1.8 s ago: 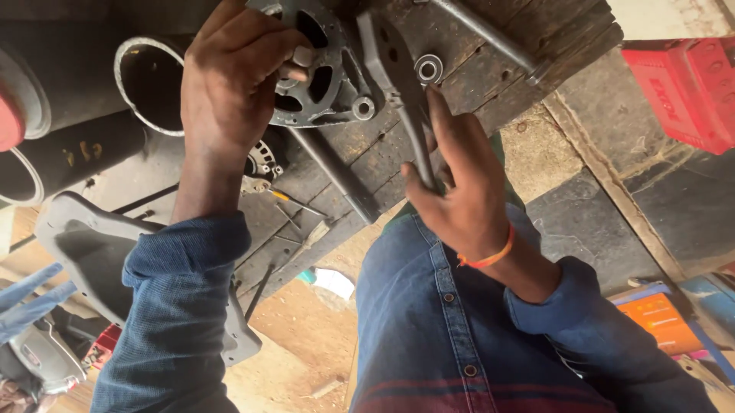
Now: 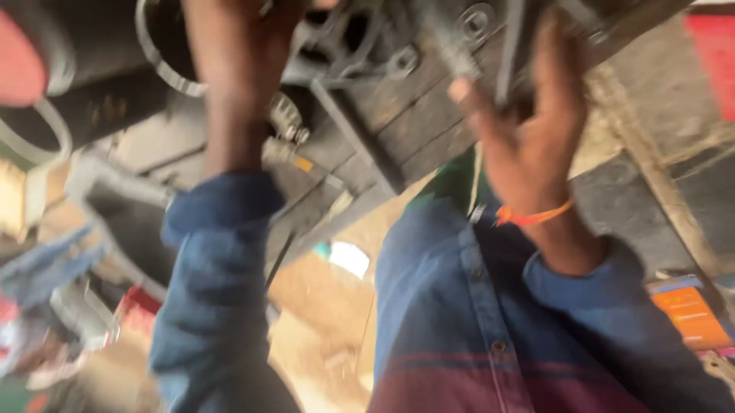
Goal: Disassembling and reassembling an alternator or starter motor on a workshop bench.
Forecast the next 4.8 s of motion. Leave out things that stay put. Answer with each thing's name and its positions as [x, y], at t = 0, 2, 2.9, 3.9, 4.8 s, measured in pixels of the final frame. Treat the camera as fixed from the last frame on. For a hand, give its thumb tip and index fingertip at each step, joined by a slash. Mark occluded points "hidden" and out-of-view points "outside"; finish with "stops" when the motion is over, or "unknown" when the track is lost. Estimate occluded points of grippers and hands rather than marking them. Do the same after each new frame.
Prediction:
cast metal alternator end housing: [339, 40] [339, 40] [339, 40] [339, 40] [313, 105]
large metal pliers: [517, 46] outside outside outside hidden
short steel punch: hidden outside outside [127, 123] hidden
right hand: [463, 92]/[547, 17] outside [411, 74]/outside [416, 2]/outside [251, 138]/[250, 97]

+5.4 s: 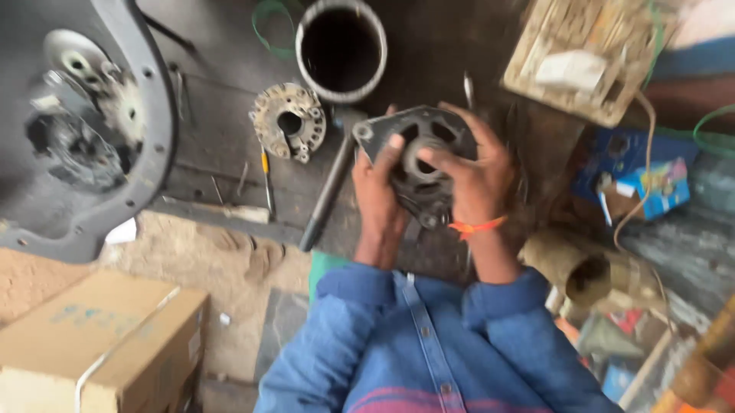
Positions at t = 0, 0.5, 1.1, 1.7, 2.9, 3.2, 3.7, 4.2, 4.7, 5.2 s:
cast metal alternator end housing: [423, 158] [439, 152] [451, 109] [450, 122] [432, 178] [440, 182] [412, 171] [413, 172] [419, 155] [420, 157]
large metal pliers: hidden hidden [556, 173] [556, 173] [492, 195] [500, 185] [497, 176] [494, 178] [461, 194] [489, 189]
narrower steel pipe section: hidden hidden [397, 134] [394, 156] [385, 166] [394, 168] [400, 167] [407, 171] [421, 160] [399, 146]
left hand: [400, 146]/[394, 116] [403, 135]/[404, 109] [361, 159]/[358, 146] [406, 176]/[401, 155] [395, 213]/[400, 201] [398, 215]/[410, 197] [389, 216]/[414, 197] [393, 212]/[413, 201] [398, 204]/[424, 189] [402, 191]/[414, 177]
right hand: [423, 159]/[446, 113] [455, 146]/[468, 106] [444, 163]/[484, 96] [486, 190]/[529, 165] [446, 237]/[459, 220] [449, 230]/[458, 220] [457, 222]/[462, 214] [453, 220]/[451, 215] [437, 231]/[435, 232] [457, 237]/[457, 228]

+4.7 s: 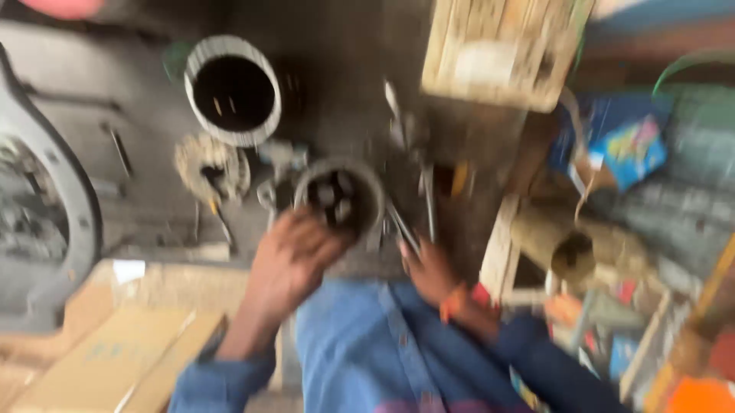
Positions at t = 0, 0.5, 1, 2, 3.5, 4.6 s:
cast metal alternator end housing: [335, 197] [331, 201] [320, 195] [359, 185] [349, 218] [353, 232]
large metal pliers: [400, 220] [414, 218] [434, 214] [391, 204] [444, 223] [455, 221]
narrower steel pipe section: [340, 201] [310, 194] [309, 188] [297, 169] [327, 253] [333, 197]
left hand: [325, 249]/[346, 230] [324, 237]/[329, 223] [319, 226]/[323, 214] [327, 209]/[308, 189] [327, 302]/[327, 294] [323, 248]/[332, 238]
right hand: [404, 249]/[404, 250] [414, 259]/[414, 248] [427, 247]/[427, 233] [404, 244]/[413, 242] [449, 263]/[449, 244] [453, 226]/[455, 211]

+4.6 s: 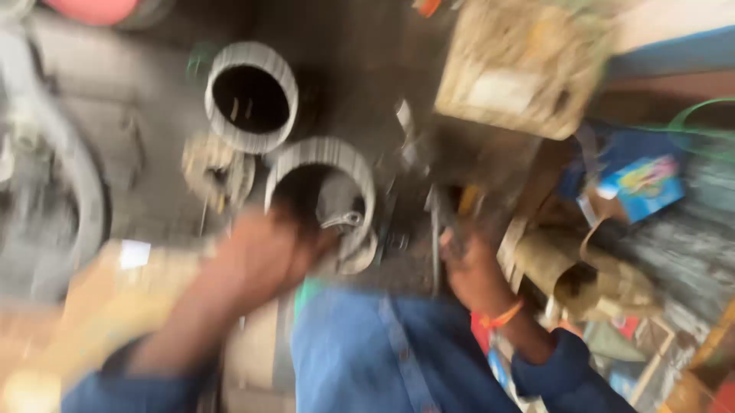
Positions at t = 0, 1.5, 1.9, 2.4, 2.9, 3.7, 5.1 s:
cast metal alternator end housing: [342, 229] [342, 229] [318, 275] [313, 299] [279, 358] [297, 387] [342, 262]
large metal pliers: [446, 218] [305, 264] [306, 243] [482, 201] [462, 196] stops
narrower steel pipe section: [322, 195] [335, 172] [309, 177] [310, 207] stops
long steel chisel: [436, 252] [436, 252] [436, 252] [436, 252] [436, 252] [436, 252] [368, 358]
small ball bearing: [397, 241] [397, 241] [397, 241] [397, 241] [398, 248] [320, 372] [332, 291]
left hand: [312, 246]/[321, 236] [294, 203]/[324, 202] [313, 263]/[296, 247] [309, 287]/[298, 266] [287, 341]/[283, 311] [322, 355]/[307, 332] [328, 245]/[319, 235]
right hand: [444, 222]/[446, 206] [351, 221]/[336, 215] [344, 210]/[334, 207] [474, 223]/[506, 210] [397, 274]/[386, 252] [328, 395]/[303, 382] [342, 326]/[342, 324]

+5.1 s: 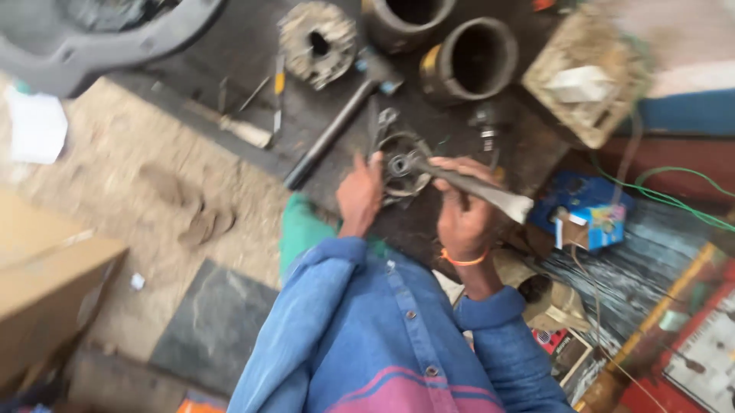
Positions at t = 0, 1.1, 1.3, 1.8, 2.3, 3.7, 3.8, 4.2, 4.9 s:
cast metal alternator end housing: [400, 164] [398, 165] [400, 171] [401, 169] [408, 163] [470, 236] [472, 235] [507, 71] [514, 71]
long steel chisel: [471, 186] [427, 168] [473, 179] [456, 171] [462, 185] [421, 154] stops
small ball bearing: [399, 165] [399, 165] [399, 165] [399, 165] [399, 165] hidden hidden [492, 67] [498, 87]
left hand: [374, 159]/[355, 157] [378, 161]/[357, 162] [380, 162]/[356, 159] [386, 160]/[366, 164] [383, 160]/[370, 164] [445, 228]/[457, 224] [448, 197]/[475, 223] [432, 104]/[423, 102] [432, 77]/[415, 95]
right hand: [432, 175]/[435, 171] [413, 159]/[411, 151] [433, 163]/[433, 158] [432, 173]/[434, 166] [434, 174]/[440, 168] [506, 238]/[496, 137] [507, 228]/[480, 174] [538, 116]/[520, 119] [522, 110]/[501, 108]

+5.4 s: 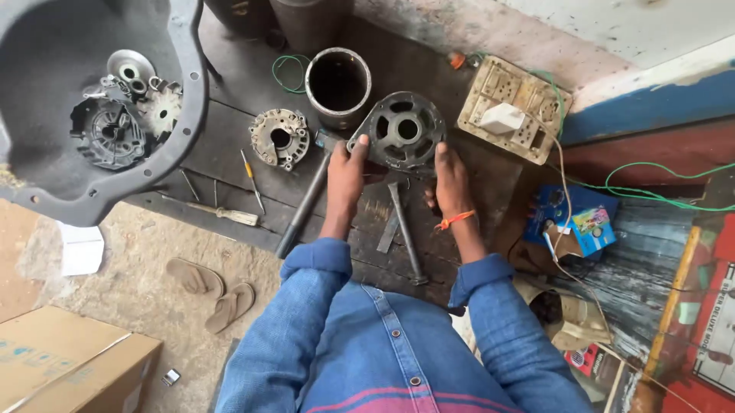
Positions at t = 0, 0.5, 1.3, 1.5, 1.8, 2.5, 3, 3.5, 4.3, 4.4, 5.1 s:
cast metal alternator end housing: [404, 132] [348, 236] [355, 235] [345, 238] [339, 243] [362, 240] [357, 240] [356, 228] [362, 237] stops
long steel chisel: [405, 232] [405, 232] [405, 232] [405, 232] [405, 232] [405, 232] [405, 232] [399, 241] [407, 254] [423, 272] [415, 246]
small ball bearing: [408, 138] [388, 131] hidden hidden hidden [350, 250] [346, 257] [339, 255] stops
left hand: [361, 138]/[362, 148] [312, 235]/[320, 209] [333, 246]/[326, 215] [325, 250]/[319, 218] [321, 256]/[314, 223] [341, 237]/[340, 214] [346, 250]/[338, 219] [337, 231]/[328, 218] [332, 237]/[331, 245] stops
right hand: [444, 148]/[431, 154] [387, 259]/[382, 243] [368, 158]/[379, 158] [378, 153]/[385, 151] [399, 145]/[397, 142] [362, 244]/[354, 231] [358, 247]/[358, 238] [394, 236]/[400, 233] [378, 254]/[383, 245] [380, 261]/[390, 249] [381, 243]/[393, 233]

